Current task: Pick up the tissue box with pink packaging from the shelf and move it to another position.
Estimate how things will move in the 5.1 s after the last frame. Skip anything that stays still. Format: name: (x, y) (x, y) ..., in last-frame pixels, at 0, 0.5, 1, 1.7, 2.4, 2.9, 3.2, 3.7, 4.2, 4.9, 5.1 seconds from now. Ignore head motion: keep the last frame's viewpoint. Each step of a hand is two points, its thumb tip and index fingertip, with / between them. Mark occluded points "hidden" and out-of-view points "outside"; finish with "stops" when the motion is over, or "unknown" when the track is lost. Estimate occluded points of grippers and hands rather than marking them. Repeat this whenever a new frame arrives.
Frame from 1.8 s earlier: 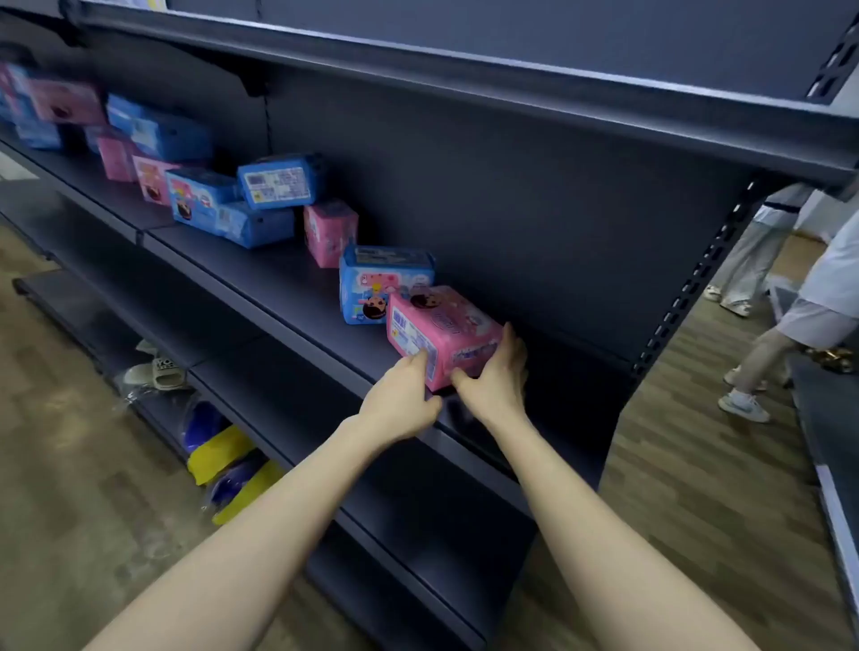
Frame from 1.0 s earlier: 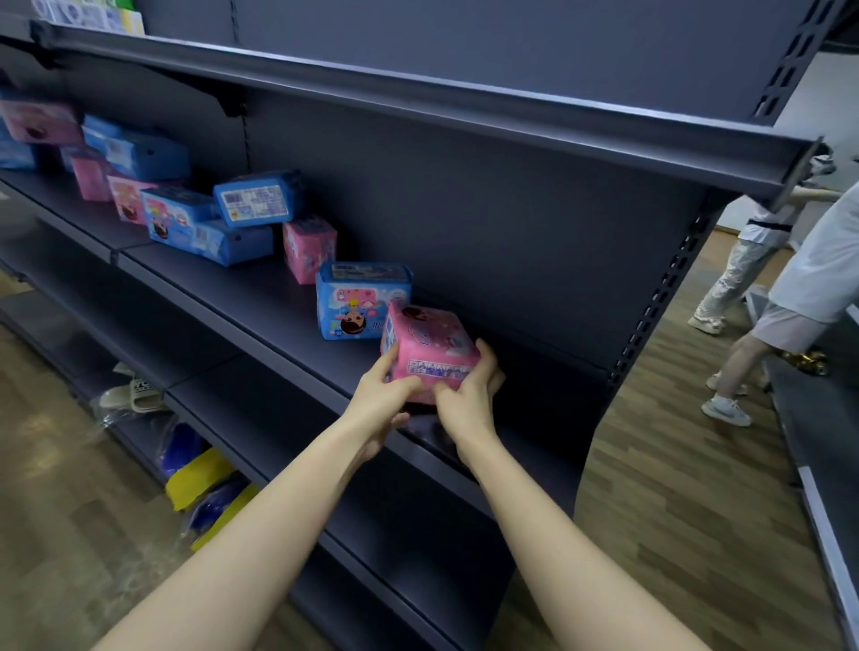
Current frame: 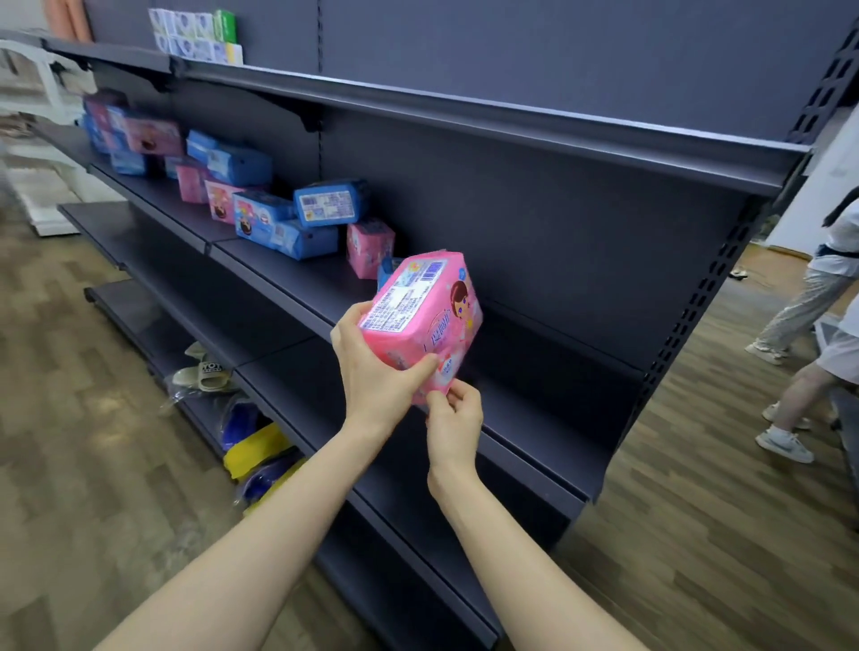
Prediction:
pink tissue pack: (421, 319) (405, 351) (324, 406) (184, 449) (58, 479) outside outside outside outside outside outside
left hand: (437, 359)/(382, 306) (405, 396)/(363, 323) (300, 433)/(275, 337) (149, 476)/(110, 405) (47, 504)/outside outside outside outside outside outside outside
right hand: (426, 387)/(435, 379) (422, 395)/(447, 359) (353, 426)/(372, 338) (212, 451)/(215, 387) (81, 479)/(77, 417) outside outside outside outside outside outside

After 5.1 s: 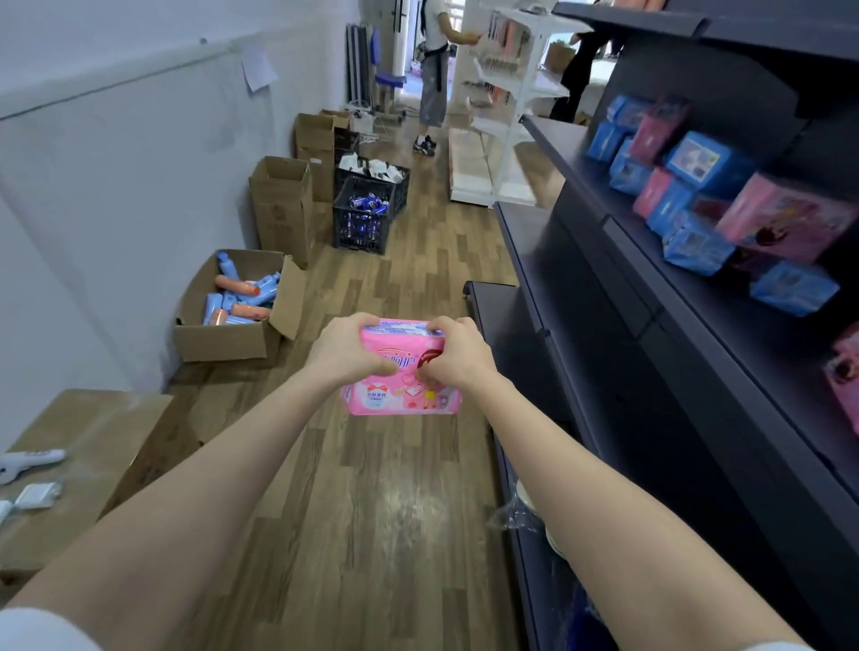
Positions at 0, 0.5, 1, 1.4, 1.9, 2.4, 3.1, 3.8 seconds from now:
pink tissue pack: (401, 366) (399, 319) (434, 249) (435, 227) (421, 197) (418, 169) (443, 142) (450, 134)
left hand: (394, 368)/(376, 319) (393, 317)/(381, 279) (428, 247)/(417, 220) (432, 225)/(421, 204) (418, 196)/(409, 179) (414, 168)/(410, 154) (441, 141)/(436, 129) (448, 132)/(444, 123)
right hand: (422, 363)/(427, 324) (416, 317)/(423, 285) (444, 247)/(451, 224) (446, 225)/(450, 204) (430, 195)/(435, 179) (424, 166)/(432, 153) (449, 141)/(454, 130) (456, 132)/(461, 124)

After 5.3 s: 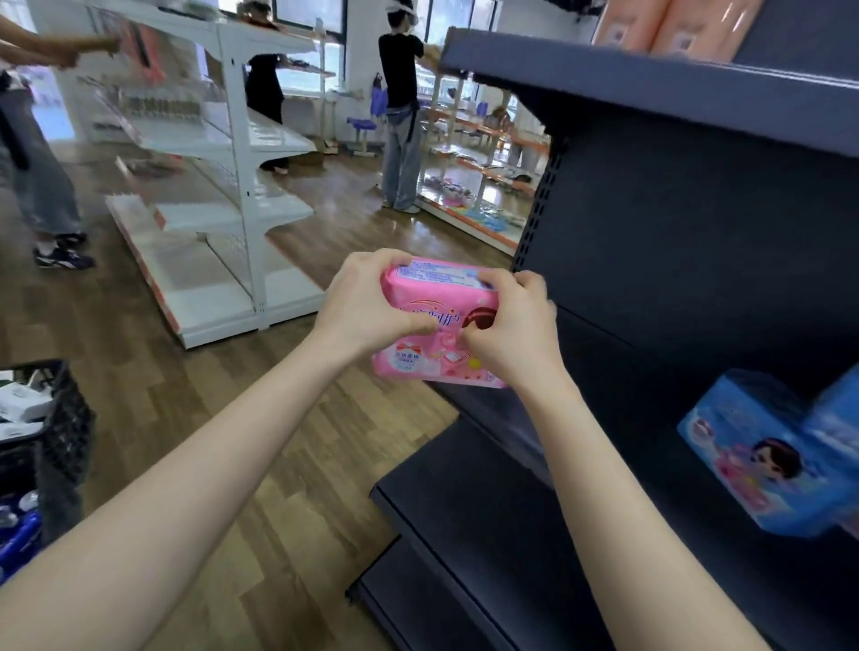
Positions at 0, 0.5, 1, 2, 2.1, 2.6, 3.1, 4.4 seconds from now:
pink tissue pack: (440, 322) (536, 336) (572, 357) (606, 350) (609, 348) (611, 342) (611, 339) (609, 332)
left hand: (435, 325)/(410, 257) (536, 327)/(528, 268) (556, 342)/(569, 297) (588, 332)/(609, 296) (590, 329)/(613, 294) (596, 322)/(611, 294) (591, 322)/(609, 294) (611, 357)/(636, 327)
right hand: (470, 323)/(476, 270) (559, 338)/(582, 295) (581, 359)/(612, 324) (607, 345)/(636, 316) (610, 341)/(639, 314) (615, 336)/(644, 309) (623, 338)/(645, 308) (625, 365)/(646, 331)

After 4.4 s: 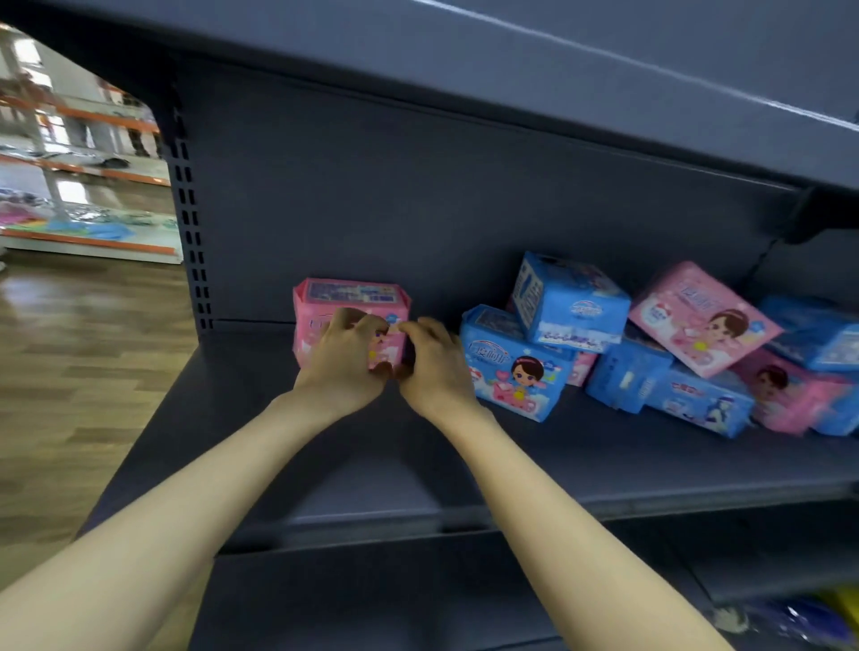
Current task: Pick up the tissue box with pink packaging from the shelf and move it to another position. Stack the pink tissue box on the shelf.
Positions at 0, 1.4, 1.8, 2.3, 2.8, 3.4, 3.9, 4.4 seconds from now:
pink tissue pack: (703, 318) (703, 318) (703, 318) (693, 314) (681, 310) (690, 309) (719, 318) (730, 352)
left hand: (385, 365)/(387, 321) (667, 382)/(667, 341) (688, 370)/(677, 320) (682, 336)/(664, 273) (686, 319)/(653, 268) (692, 309)/(665, 269) (734, 318)/(674, 271) (764, 354)/(707, 317)
right hand: (401, 364)/(396, 320) (691, 372)/(684, 337) (735, 368)/(745, 322) (731, 350)/(758, 303) (719, 343)/(738, 302) (732, 347)/(749, 305) (760, 346)/(782, 312) (791, 368)/(810, 331)

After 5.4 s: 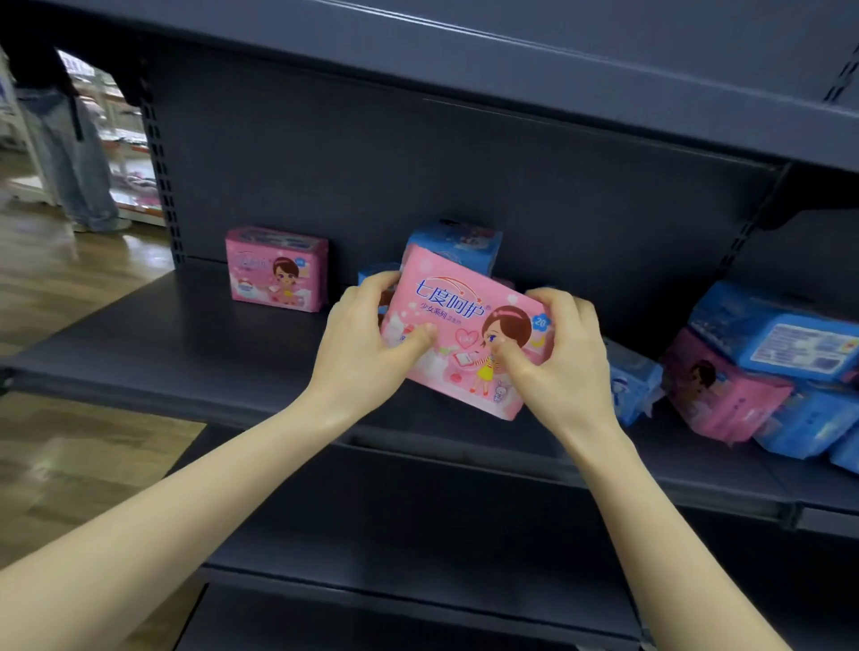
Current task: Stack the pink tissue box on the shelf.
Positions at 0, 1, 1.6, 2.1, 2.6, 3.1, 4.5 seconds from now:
pink tissue pack: (464, 330) (308, 305) (292, 270) (299, 242) (304, 206) (314, 214) (332, 225)
left hand: (430, 326)/(407, 271) (235, 290)/(204, 248) (190, 245)/(198, 229) (208, 213)/(214, 204) (220, 194)/(207, 149) (230, 206)/(222, 166) (236, 206)/(229, 162)
right hand: (495, 337)/(517, 291) (297, 292)/(316, 244) (264, 256)/(283, 216) (249, 211)/(277, 187) (272, 201)/(284, 153) (296, 210)/(295, 165) (304, 212)/(308, 176)

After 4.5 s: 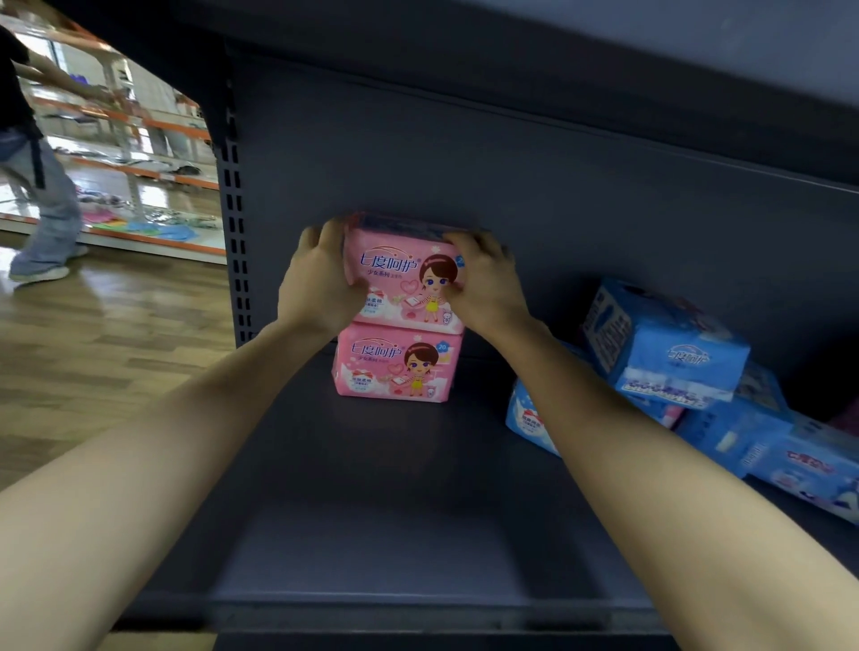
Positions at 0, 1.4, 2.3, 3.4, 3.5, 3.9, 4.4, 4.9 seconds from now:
blue tissue pack: (666, 344) (666, 344) (660, 337) (858, 377) outside outside outside outside
left hand: (360, 281)/(346, 221) (634, 411)/(639, 330) (668, 377)/(652, 299) outside outside outside (752, 392)/(749, 344) (583, 388)/(549, 360)
right hand: (446, 283)/(445, 235) (730, 414)/(739, 351) (699, 390)/(702, 319) outside outside outside (836, 442)/(818, 392) (630, 439)/(641, 374)

